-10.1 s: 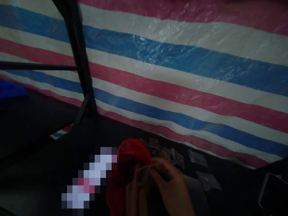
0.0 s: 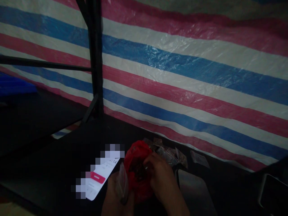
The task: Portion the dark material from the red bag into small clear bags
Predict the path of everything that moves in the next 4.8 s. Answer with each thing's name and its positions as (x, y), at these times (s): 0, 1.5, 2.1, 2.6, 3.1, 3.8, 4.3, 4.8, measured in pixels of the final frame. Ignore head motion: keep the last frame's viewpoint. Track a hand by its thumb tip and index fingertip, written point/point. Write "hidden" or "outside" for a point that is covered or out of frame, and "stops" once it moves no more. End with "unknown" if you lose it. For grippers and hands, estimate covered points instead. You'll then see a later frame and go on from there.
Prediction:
red plastic bag: (138, 169) (132, 172) (139, 177) (139, 176) (143, 174) (144, 170) (144, 170) (140, 175)
small clear zip bag: (122, 183) (101, 181) (113, 192) (100, 190) (114, 180) (131, 193) (128, 194) (129, 186)
small clear plastic scoop: hidden hidden (138, 181) (143, 176) (147, 170) (143, 193) (131, 193) (145, 164)
left hand: (129, 180)/(122, 172) (122, 185)/(117, 180) (133, 189)/(118, 178) (130, 186)/(118, 180) (135, 178)/(124, 173) (131, 193)/(136, 184) (132, 189)/(132, 183) (130, 186)/(127, 185)
right hand: (157, 177)/(142, 169) (146, 185)/(132, 174) (148, 195)/(137, 181) (149, 179)/(137, 168) (149, 177)/(143, 164) (147, 204)/(133, 192) (141, 197)/(116, 199) (152, 170)/(140, 159)

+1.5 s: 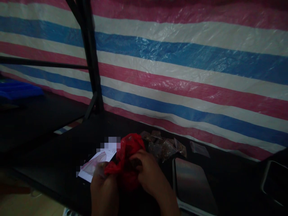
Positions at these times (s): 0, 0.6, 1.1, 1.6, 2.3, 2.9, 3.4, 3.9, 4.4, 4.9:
red plastic bag: (128, 160) (134, 163) (134, 162) (138, 161) (137, 156) (137, 156) (134, 162) (132, 165) (136, 168) (135, 185)
small clear zip bag: (98, 166) (108, 176) (95, 173) (109, 164) (125, 177) (123, 177) (125, 171) (120, 170) (114, 169) (125, 167)
small clear plastic scoop: hidden (134, 168) (139, 163) (143, 159) (134, 174) (122, 173) (141, 153) (140, 158) (140, 160) (135, 166)
left hand: (118, 170)/(113, 166) (128, 173)/(113, 164) (123, 170)/(113, 166) (129, 163)/(119, 159) (125, 177)/(131, 169) (126, 173)/(127, 168) (125, 172)/(123, 171) unknown
right hand: (141, 171)/(128, 162) (143, 180)/(133, 168) (145, 166)/(133, 157) (145, 165)/(139, 153) (138, 184)/(124, 173) (131, 177)/(107, 177) (148, 158)/(137, 149) (146, 162)/(135, 155) (141, 167)/(134, 158) (139, 171)/(131, 162)

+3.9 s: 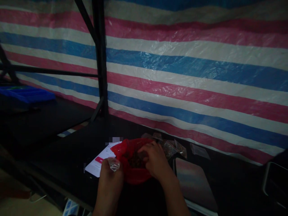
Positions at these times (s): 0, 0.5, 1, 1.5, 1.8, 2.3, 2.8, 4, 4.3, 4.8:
red plastic bag: (135, 160) (139, 161) (141, 160) (141, 160) (141, 160) (138, 162) (139, 161) (140, 148) (140, 148) (140, 155)
small clear zip bag: (124, 165) (119, 162) (128, 162) (129, 164) (125, 164) (121, 162) (122, 160) (129, 162) (125, 162) (123, 165)
small clear plastic scoop: (142, 155) (142, 158) (138, 159) (132, 159) (142, 148) (145, 154) (142, 156) (135, 154) (148, 151) (149, 158)
right hand: (148, 160)/(137, 153) (144, 164)/(137, 155) (142, 164)/(135, 155) (137, 162)/(119, 161) (149, 154)/(135, 146) (149, 162)/(139, 152) (144, 162)/(136, 154) (141, 159)/(127, 149) (152, 158)/(141, 149) (155, 166)/(144, 157)

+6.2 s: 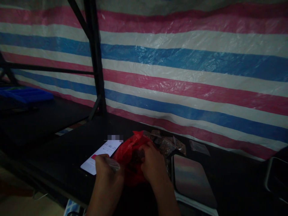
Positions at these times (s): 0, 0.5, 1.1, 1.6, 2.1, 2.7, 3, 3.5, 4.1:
red plastic bag: (132, 156) (136, 157) (138, 158) (138, 158) (138, 158) (132, 154) (133, 156) (130, 154) (135, 154)
small clear zip bag: (113, 164) (117, 161) (124, 161) (129, 164) (125, 159) (120, 169) (117, 162) (114, 161) (112, 159)
small clear plastic scoop: (140, 154) (141, 155) (137, 151) (133, 157) (136, 151) (141, 158) (142, 154) (133, 152) (136, 157)
left hand: (125, 159)/(110, 156) (128, 159)/(118, 156) (129, 155)/(130, 147) (135, 161)/(135, 150) (132, 155)/(130, 146) (124, 159)/(116, 151) (121, 157)/(120, 145) (118, 155)/(117, 142) (128, 149)/(122, 145)
right hand: (145, 162)/(137, 152) (142, 162)/(135, 153) (140, 156)/(132, 146) (141, 164)/(127, 155) (142, 155)/(133, 145) (146, 164)/(139, 156) (148, 161)/(141, 151) (140, 162)/(131, 153) (140, 166)/(132, 154)

